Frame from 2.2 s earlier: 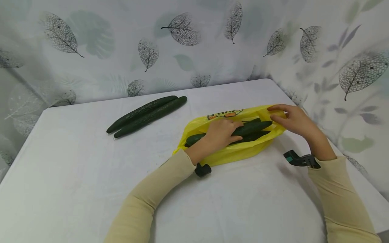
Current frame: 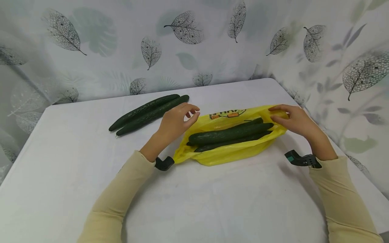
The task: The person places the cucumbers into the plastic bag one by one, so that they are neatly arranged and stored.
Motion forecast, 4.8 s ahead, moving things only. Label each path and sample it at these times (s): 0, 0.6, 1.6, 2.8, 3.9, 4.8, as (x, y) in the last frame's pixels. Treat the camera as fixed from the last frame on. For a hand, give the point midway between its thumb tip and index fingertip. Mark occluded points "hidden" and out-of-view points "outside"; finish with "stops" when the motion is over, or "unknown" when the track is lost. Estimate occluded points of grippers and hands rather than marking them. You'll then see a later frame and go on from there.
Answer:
long green cucumber: (153, 116) (153, 116) (153, 115) (156, 113) (178, 109) (211, 125)
left hand: (200, 113) (180, 111) (157, 115) (161, 112) (181, 111) (212, 126)

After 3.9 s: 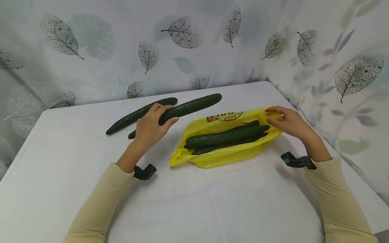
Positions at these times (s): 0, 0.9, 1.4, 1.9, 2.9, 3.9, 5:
long green cucumber: (175, 112) (207, 127) (219, 129) (222, 127) (228, 124) stops
left hand: (178, 113) (209, 128) (222, 128) (228, 126) (237, 122) (228, 122) (211, 129)
right hand: (268, 116) (269, 114) (269, 114) (269, 114) (274, 114) stops

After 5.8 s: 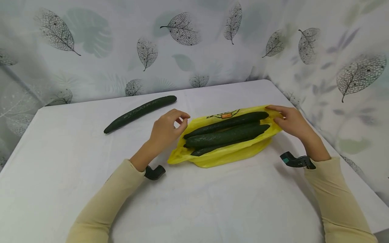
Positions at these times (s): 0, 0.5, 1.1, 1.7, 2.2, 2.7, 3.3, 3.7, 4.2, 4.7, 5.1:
curved green cucumber: (139, 111) (139, 111) (139, 111) (140, 111) (140, 111) (141, 110) (145, 109) (153, 107) (167, 111) (184, 117) (198, 124)
left hand: (189, 120) (165, 114) (150, 110) (147, 111) (145, 110) (145, 109) (151, 107) (158, 106) (172, 110) (190, 116) (203, 123)

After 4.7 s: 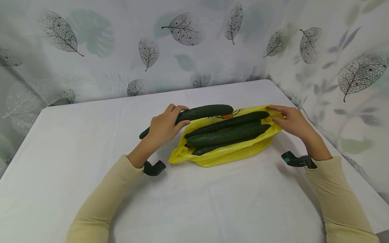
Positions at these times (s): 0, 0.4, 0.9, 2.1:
curved green cucumber: (185, 116) (199, 123) (218, 125) (227, 124)
left hand: (190, 116) (204, 122) (220, 124) (229, 122)

